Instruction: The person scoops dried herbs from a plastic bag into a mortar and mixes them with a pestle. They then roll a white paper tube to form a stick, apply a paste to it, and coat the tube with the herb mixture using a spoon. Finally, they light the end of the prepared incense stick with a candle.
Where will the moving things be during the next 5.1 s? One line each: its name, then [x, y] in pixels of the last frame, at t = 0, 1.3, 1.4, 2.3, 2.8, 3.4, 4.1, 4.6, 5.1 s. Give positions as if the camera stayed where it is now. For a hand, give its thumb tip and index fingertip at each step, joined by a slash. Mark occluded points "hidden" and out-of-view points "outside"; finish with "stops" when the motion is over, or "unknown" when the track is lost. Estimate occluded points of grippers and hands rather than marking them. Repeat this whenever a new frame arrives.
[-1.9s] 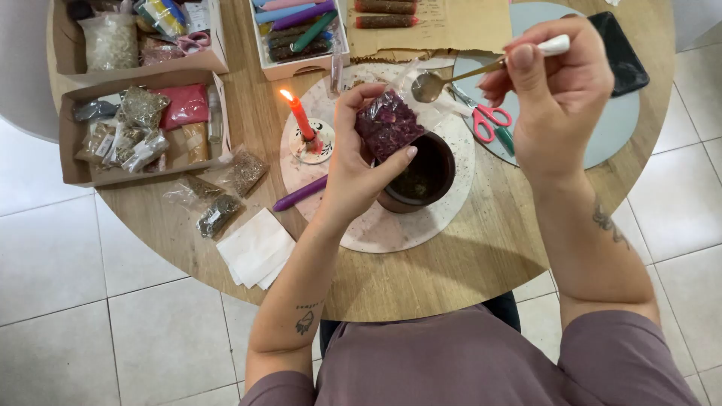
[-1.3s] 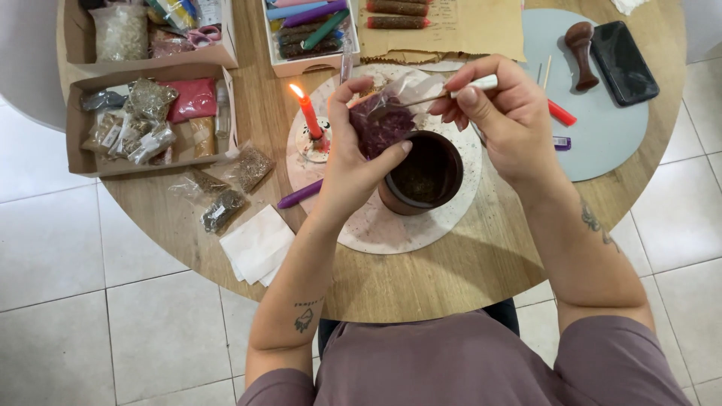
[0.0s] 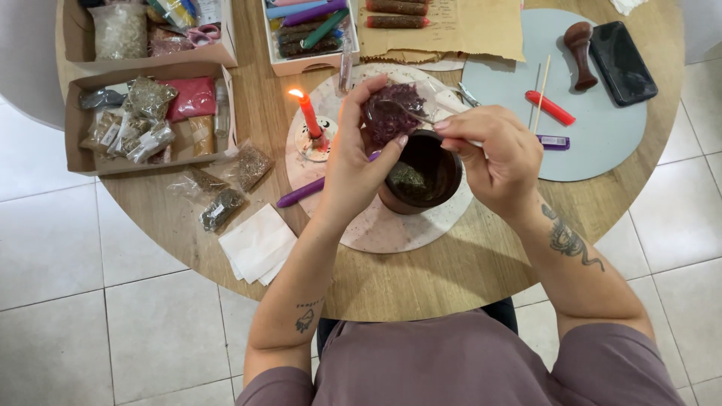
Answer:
clear bag of dried purple petals: [390, 113] [397, 121] [400, 122] [397, 128] [392, 136] [367, 129] [368, 123] [373, 131] [372, 138]
gold spoon with white handle: [434, 125] [434, 115] [438, 111] [446, 114] [463, 121] [493, 141] [464, 167] [474, 136] [407, 145]
left hand: [397, 137]/[375, 77] [392, 143]/[391, 90] [395, 144]/[391, 93] [428, 162]/[395, 94] [416, 171]/[387, 102] [387, 161]/[355, 98] [384, 157]/[354, 96] [395, 163]/[364, 100] [393, 159]/[364, 103]
right hand: [442, 136]/[441, 131] [459, 96]/[448, 109] [469, 88]/[456, 102] [483, 86]/[467, 98] [502, 99]/[485, 109] [532, 127]/[518, 135] [476, 188]/[478, 179] [507, 140]/[503, 133] [416, 152]/[413, 147]

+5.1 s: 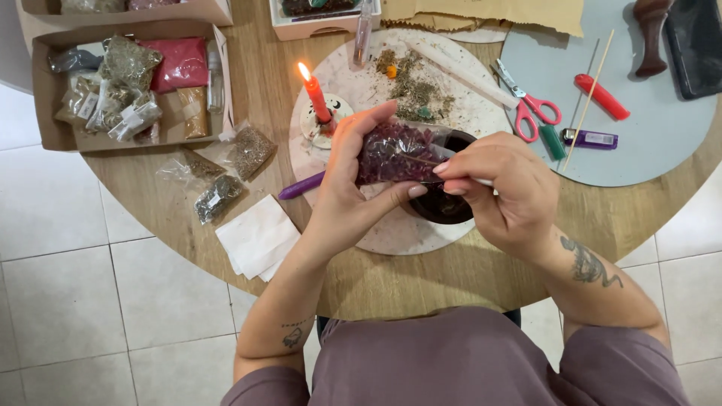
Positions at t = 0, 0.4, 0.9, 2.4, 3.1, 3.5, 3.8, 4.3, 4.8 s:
clear bag of dried purple petals: [396, 155] [394, 157] [397, 168] [402, 162] [387, 144] [388, 146] [389, 148] [387, 147] [382, 149]
gold spoon with white handle: [440, 170] [431, 170] [433, 167] [492, 144] [492, 177] [493, 173] [474, 181] [499, 176] [551, 171]
left hand: [420, 183]/[390, 108] [418, 182]/[386, 106] [426, 201]/[400, 122] [429, 198]/[397, 118] [416, 180]/[379, 104] [416, 185]/[378, 104] [417, 186]/[379, 107] [416, 185]/[380, 106] [392, 191]/[372, 103]
right hand: [451, 182]/[447, 173] [445, 175]/[435, 170] [453, 157]/[443, 164] [541, 131]/[525, 135] [517, 187]/[512, 181] [502, 188]/[504, 185] [482, 192]/[481, 183] [511, 189]/[511, 189] [555, 181]/[571, 182]

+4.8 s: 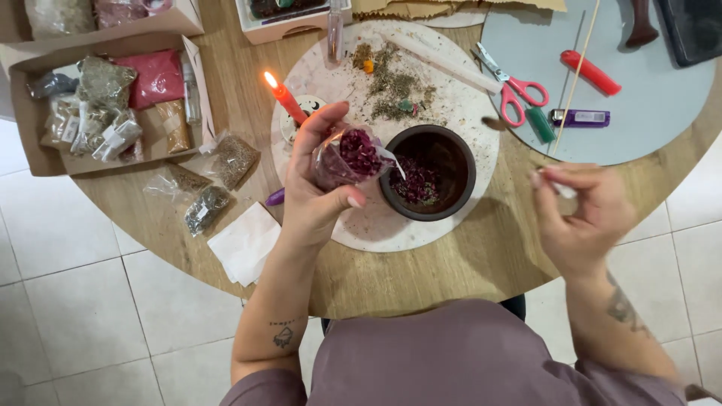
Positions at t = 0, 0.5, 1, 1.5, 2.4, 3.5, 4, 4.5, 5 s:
clear bag of dried purple petals: [349, 158] [370, 198] [419, 276] [440, 256] [462, 206] [481, 175] [486, 178] [481, 180] [494, 166]
gold spoon with white handle: [532, 161] [491, 229] stops
left hand: [359, 201]/[337, 110] [346, 242]/[370, 151] [363, 282]/[448, 238] [452, 268]/[439, 244] [452, 195]/[451, 196] [444, 192]/[449, 192] [441, 198]/[451, 193] [429, 193]/[444, 200] [409, 187]/[418, 197]
right hand: [537, 172]/[553, 172] [473, 223]/[488, 214] [445, 257]/[456, 273] [458, 244]/[470, 237] [468, 188]/[475, 189] [479, 185]/[482, 198] [482, 198]/[483, 211] [475, 203]/[483, 210] [489, 170]/[498, 183]

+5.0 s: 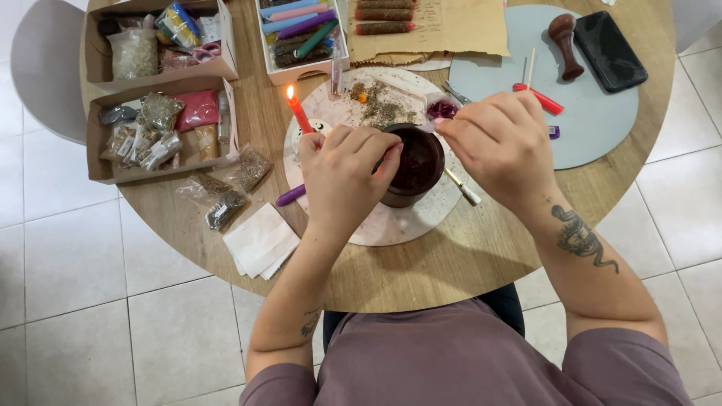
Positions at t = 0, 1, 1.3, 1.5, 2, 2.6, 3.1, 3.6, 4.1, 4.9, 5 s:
clear bag of dried purple petals: [443, 112] [424, 145] [414, 127] [416, 121] [411, 122] [409, 121] [406, 103] [410, 107] [415, 114] [407, 122] [406, 122]
left hand: [387, 139]/[394, 143] [422, 145]/[403, 137] [417, 122]/[403, 93] [412, 118]/[396, 96] [383, 110]/[390, 105] [401, 123]/[396, 113] [396, 124]/[388, 123] [404, 134]/[396, 136] [406, 139]/[398, 140] [416, 147]/[410, 142] [413, 147]/[407, 142]
right hand: [440, 115]/[449, 126] [437, 126]/[446, 88] [425, 118]/[431, 109] [426, 114]/[433, 106] [436, 110]/[436, 101] [429, 111]/[433, 106] [432, 123]/[440, 120] [439, 121]/[443, 117] [421, 134]/[433, 124] [428, 136]/[443, 136] [428, 136]/[443, 135]

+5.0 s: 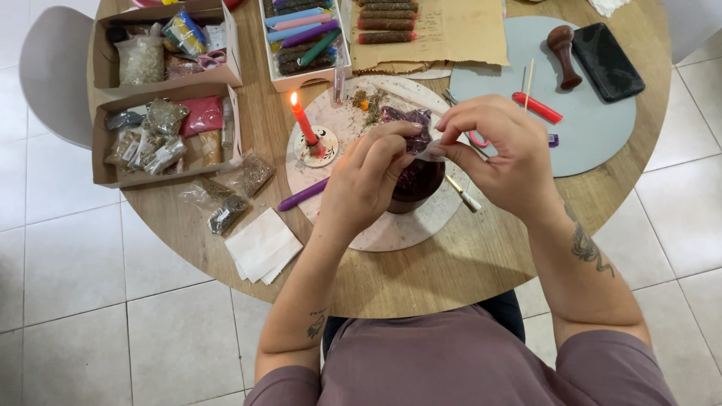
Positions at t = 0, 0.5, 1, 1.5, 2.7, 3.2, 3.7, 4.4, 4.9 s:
clear bag of dried purple petals: [407, 129] [403, 131] [404, 142] [403, 143] [407, 115] stops
dark brown wooden pestle: [564, 58] [564, 58] [564, 58] [564, 58] [564, 58] [565, 68] [411, 156] [397, 174] hidden
left hand: [415, 153]/[409, 148] [400, 147]/[388, 154] [416, 160]/[386, 166] [409, 156]/[370, 142] [384, 130]/[379, 111] [420, 177]/[401, 109] [413, 215]/[388, 110] [420, 210]/[389, 116] [419, 201]/[386, 112]
right hand: [430, 143]/[444, 142] [432, 137]/[444, 146] [416, 135]/[438, 129] [400, 160]/[410, 116] [467, 91]/[465, 84] [556, 83]/[571, 69] [430, 169]/[430, 161] [447, 178]/[437, 183] [424, 162]/[416, 167]

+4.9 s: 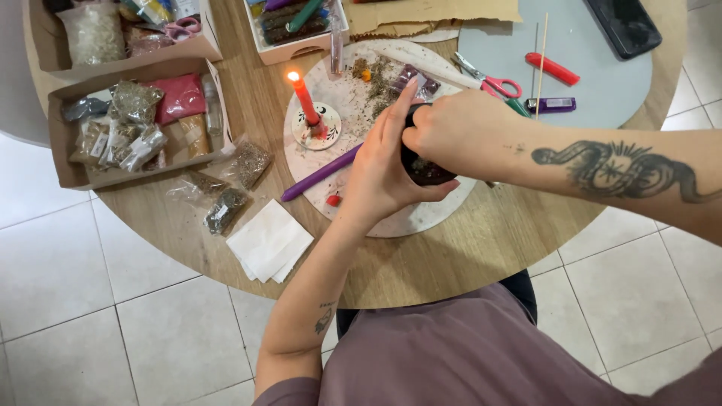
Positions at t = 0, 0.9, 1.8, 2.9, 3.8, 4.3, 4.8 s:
dark brown wooden pestle: hidden hidden [437, 157] [424, 155] [421, 151] [418, 149] [441, 153]
right hand: [450, 141]/[440, 147] [474, 139]/[467, 150] [441, 171]/[440, 155] [423, 166]/[425, 154] [418, 151]/[419, 149] [423, 166]/[418, 156] [446, 159]/[444, 155]

